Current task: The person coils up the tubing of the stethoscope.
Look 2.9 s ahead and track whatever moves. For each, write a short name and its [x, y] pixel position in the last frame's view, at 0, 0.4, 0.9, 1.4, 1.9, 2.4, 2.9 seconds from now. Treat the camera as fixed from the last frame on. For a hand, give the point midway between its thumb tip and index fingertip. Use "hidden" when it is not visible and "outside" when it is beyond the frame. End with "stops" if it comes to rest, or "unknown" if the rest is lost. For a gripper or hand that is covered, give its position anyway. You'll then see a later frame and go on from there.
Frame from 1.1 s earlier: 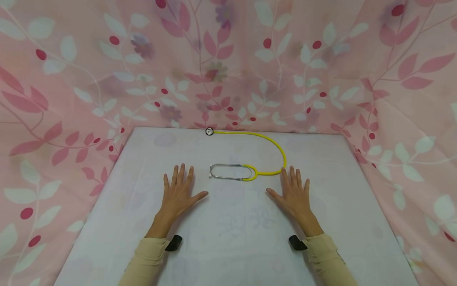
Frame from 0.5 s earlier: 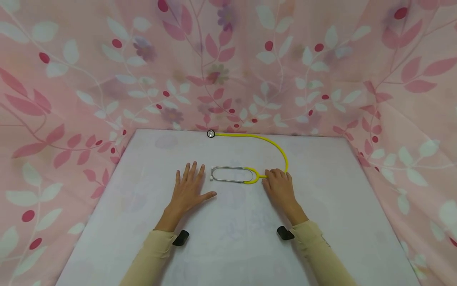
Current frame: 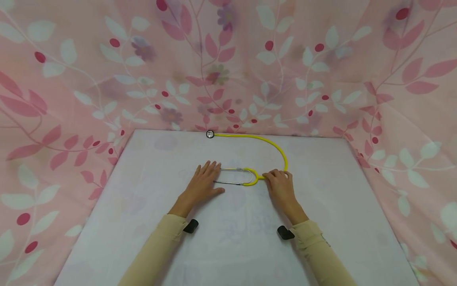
yellow stethoscope: [257, 177] [255, 178] [256, 178] [255, 179] [255, 183] [253, 186] [251, 188]
left hand: [220, 178] [227, 177] [224, 178] [219, 181] [219, 187] [219, 188] [228, 188]
right hand: [264, 178] [263, 179] [264, 179] [265, 182] [283, 177] [260, 166] [237, 174]

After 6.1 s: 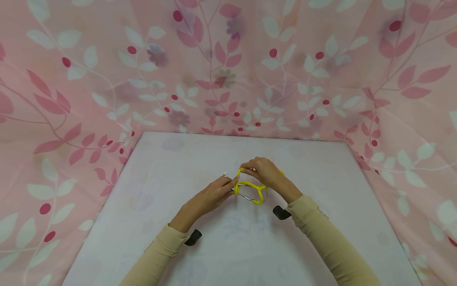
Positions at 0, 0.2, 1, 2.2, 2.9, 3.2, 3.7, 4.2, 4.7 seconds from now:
yellow stethoscope: [250, 186] [250, 185] [244, 170] [241, 175] [250, 183] [250, 183] [249, 180] [246, 173] [242, 169]
left hand: [235, 188] [235, 190] [229, 176] [227, 180] [237, 188] [237, 188] [236, 185] [234, 177] [229, 172]
right hand: [240, 172] [241, 171] [236, 181] [235, 190] [242, 173] [244, 173] [244, 177] [239, 184] [238, 193]

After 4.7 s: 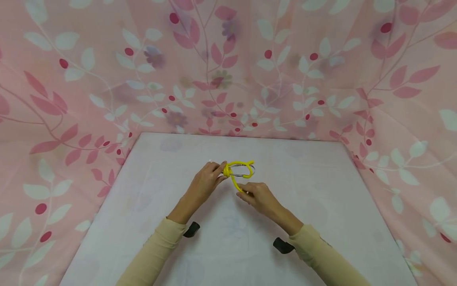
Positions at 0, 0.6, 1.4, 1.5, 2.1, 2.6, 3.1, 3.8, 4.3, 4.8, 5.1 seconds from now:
yellow stethoscope: [239, 168] [236, 171] [239, 183] [241, 183] [247, 186] [247, 180] [243, 172] [238, 169] [234, 171] [235, 176] [235, 177]
left hand: [225, 172] [224, 174] [231, 187] [232, 188] [234, 191] [235, 184] [230, 175] [225, 171] [222, 173] [225, 178] [227, 179]
right hand: [235, 192] [236, 197] [236, 181] [237, 178] [243, 176] [245, 178] [238, 185] [234, 199] [233, 201] [235, 192] [234, 189]

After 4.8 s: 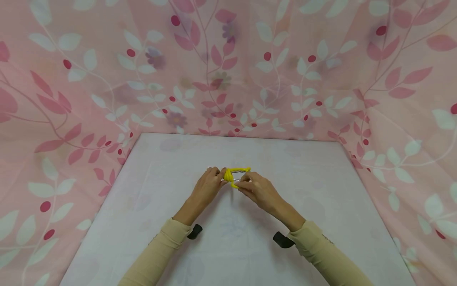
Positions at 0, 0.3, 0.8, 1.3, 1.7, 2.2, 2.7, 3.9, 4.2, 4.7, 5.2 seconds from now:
yellow stethoscope: [235, 175] [235, 176] [235, 175] [237, 175] [238, 175] [239, 174] [243, 171] stops
left hand: [225, 177] [227, 178] [228, 177] [230, 176] [230, 176] [230, 175] [231, 171] [221, 166] [223, 165] stops
right hand: [235, 190] [234, 188] [235, 185] [240, 183] [244, 181] [247, 182] [249, 171] [249, 169] stops

